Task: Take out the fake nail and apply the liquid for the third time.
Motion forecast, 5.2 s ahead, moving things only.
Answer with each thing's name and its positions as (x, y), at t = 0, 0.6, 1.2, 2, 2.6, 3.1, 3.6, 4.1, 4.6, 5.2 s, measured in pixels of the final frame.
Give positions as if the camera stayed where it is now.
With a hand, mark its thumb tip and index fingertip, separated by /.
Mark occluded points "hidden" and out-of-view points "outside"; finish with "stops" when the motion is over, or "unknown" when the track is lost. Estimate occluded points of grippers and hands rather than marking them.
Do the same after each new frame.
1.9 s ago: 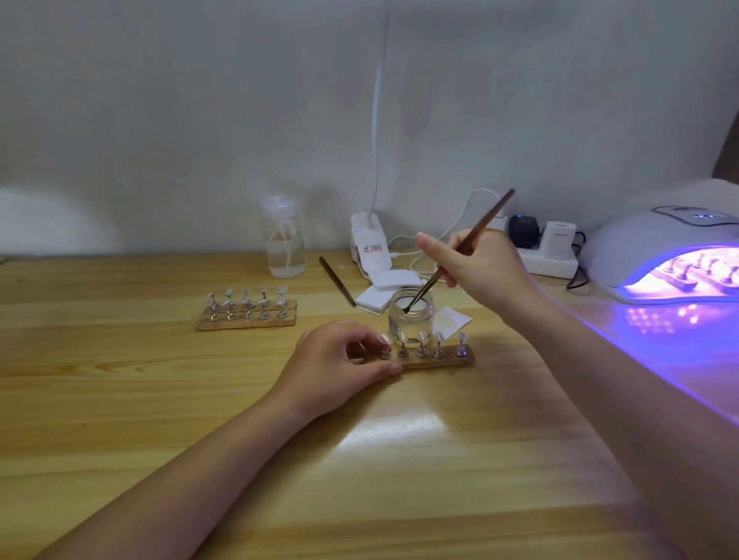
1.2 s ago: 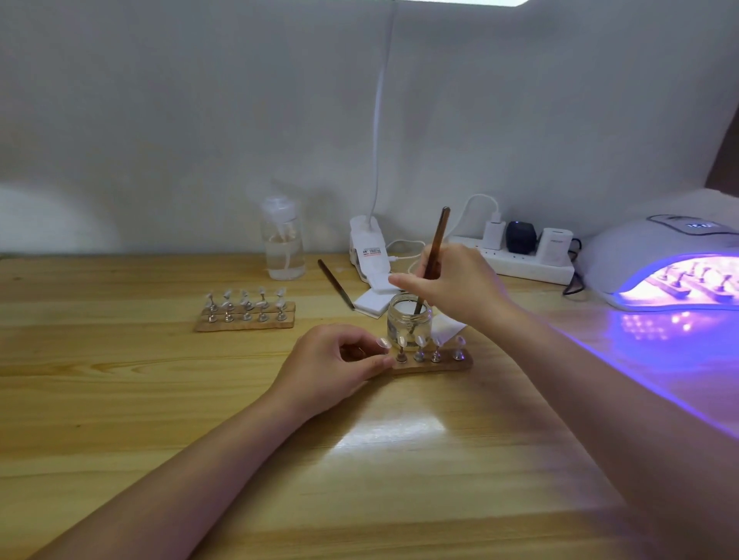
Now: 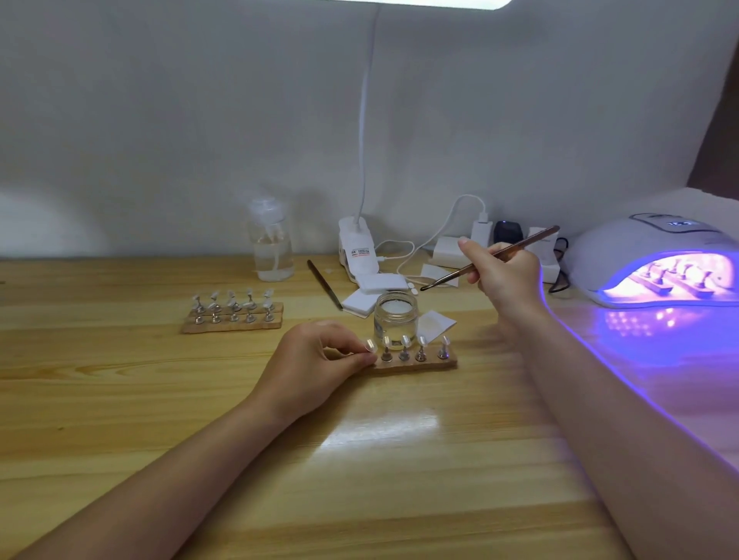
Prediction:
brown-handled nail brush: (490, 259) (489, 270) (499, 274) (461, 352) (448, 359) (458, 358) (462, 358) (457, 359) (451, 357) (453, 353)
left hand: (375, 359)/(378, 357) (379, 360)/(379, 354) (371, 351)/(376, 346) (366, 346)/(377, 334) (363, 346)/(374, 334) (360, 345)/(373, 334) stops
right hand: (461, 237)/(471, 259) (461, 249)/(470, 268) (475, 246)/(482, 276) (430, 303)/(401, 329) (415, 311)/(391, 335) (431, 308)/(399, 338) (432, 309)/(402, 346) (425, 311)/(398, 346) (418, 311)/(390, 342) (423, 308)/(394, 339)

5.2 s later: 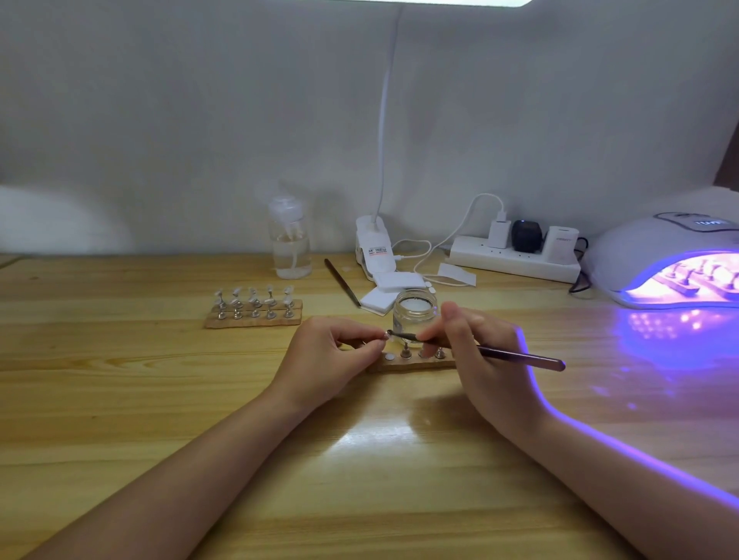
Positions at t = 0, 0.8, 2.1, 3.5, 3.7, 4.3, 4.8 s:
right hand: (447, 304)/(416, 335) (455, 300)/(422, 344) (455, 299)/(424, 342) (453, 300)/(423, 342) (437, 300)/(413, 327) (438, 290)/(418, 330) (461, 295)/(425, 339)

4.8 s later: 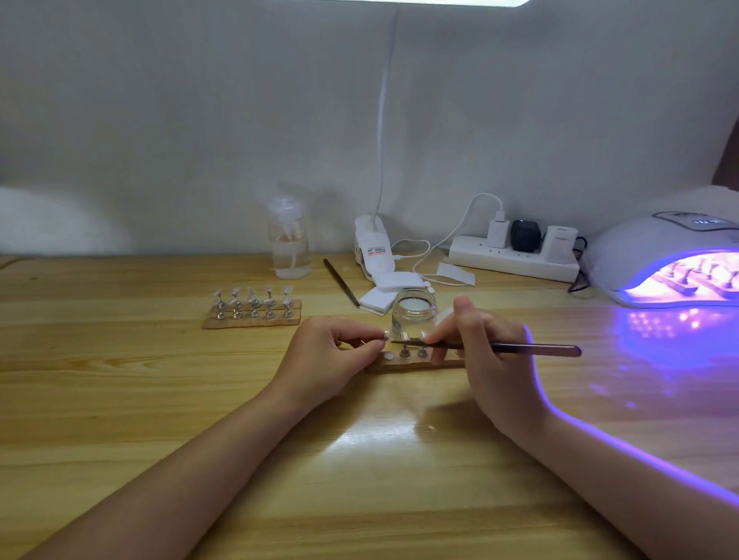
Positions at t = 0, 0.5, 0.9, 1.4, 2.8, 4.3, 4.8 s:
brown-handled nail brush: (486, 346) (479, 349) (472, 341) (482, 338) (490, 341) (470, 345) (476, 342)
right hand: (460, 295)/(424, 338) (440, 300)/(420, 343) (443, 295)/(416, 326) (456, 292)/(423, 323) (457, 299)/(428, 337) (438, 298)/(412, 330) (450, 298)/(419, 326)

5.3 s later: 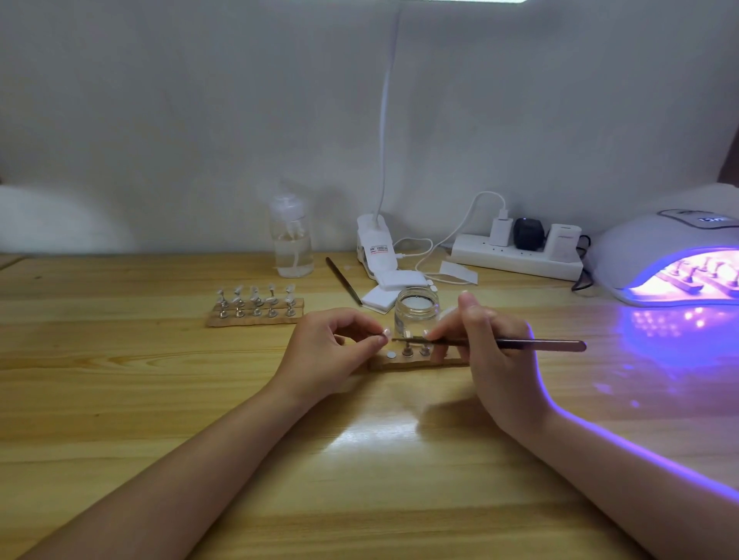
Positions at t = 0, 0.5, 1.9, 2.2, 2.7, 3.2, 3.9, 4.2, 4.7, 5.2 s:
brown-handled nail brush: (490, 343) (482, 345) (477, 349) (478, 338) (486, 344) (478, 349) (474, 350) (474, 343) (481, 347) (474, 349)
right hand: (457, 292)/(425, 337) (437, 299)/(418, 338) (439, 305)/(417, 346) (450, 292)/(418, 324) (448, 295)/(422, 333) (441, 303)/(418, 345) (432, 301)/(414, 349) (437, 299)/(416, 328) (439, 296)/(418, 341) (437, 302)/(415, 341)

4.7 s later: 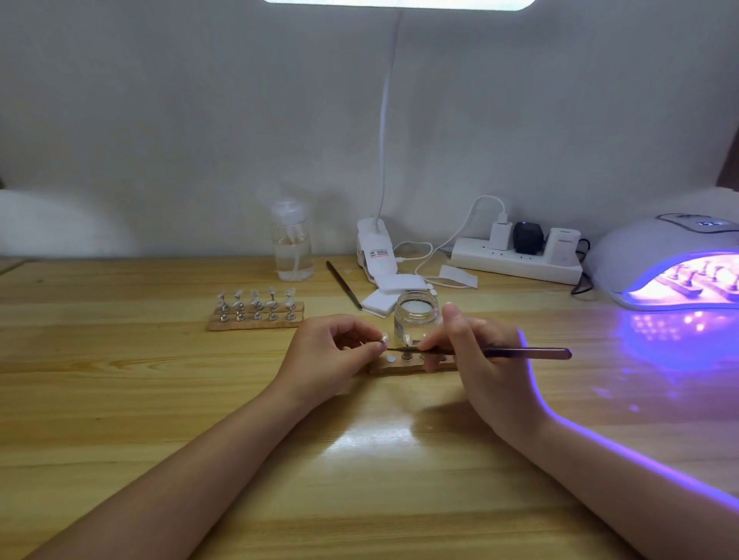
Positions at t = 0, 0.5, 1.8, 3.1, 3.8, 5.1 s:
brown-handled nail brush: (479, 351) (472, 353) (467, 343) (467, 355) (465, 359) (469, 345)
left hand: (387, 344)/(389, 340) (385, 346)/(390, 340) (386, 343)/(387, 338) (380, 347)/(370, 347) (378, 346)/(369, 348) (388, 347)/(386, 341)
right hand: (437, 301)/(417, 345) (435, 306)/(413, 345) (438, 305)/(410, 328) (429, 308)/(405, 343) (423, 314)/(402, 351) (441, 303)/(413, 328)

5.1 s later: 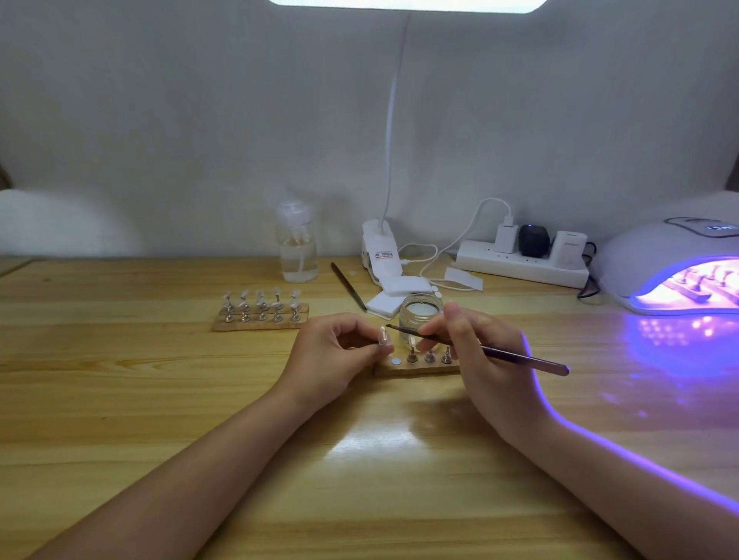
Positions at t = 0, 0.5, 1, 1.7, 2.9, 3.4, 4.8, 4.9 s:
brown-handled nail brush: (477, 349) (485, 354) (512, 334) (508, 334) (467, 249) (454, 257) (522, 264) (521, 268)
fake nail on metal stand: (412, 351) (412, 351) (412, 351) (412, 351) (401, 350) (398, 337) (390, 315) (389, 315)
left hand: (394, 349)/(392, 343) (389, 336)/(390, 332) (401, 352)/(395, 310) (413, 368)/(401, 309) (409, 356)/(401, 354) (405, 338)/(401, 337) (391, 326)/(397, 314) (390, 326)/(397, 314)
right hand: (448, 306)/(419, 331) (451, 308)/(420, 347) (492, 285)/(454, 316) (489, 286)/(451, 316) (425, 238)/(450, 268) (408, 250)/(439, 276) (499, 230)/(509, 270) (498, 229)/(511, 274)

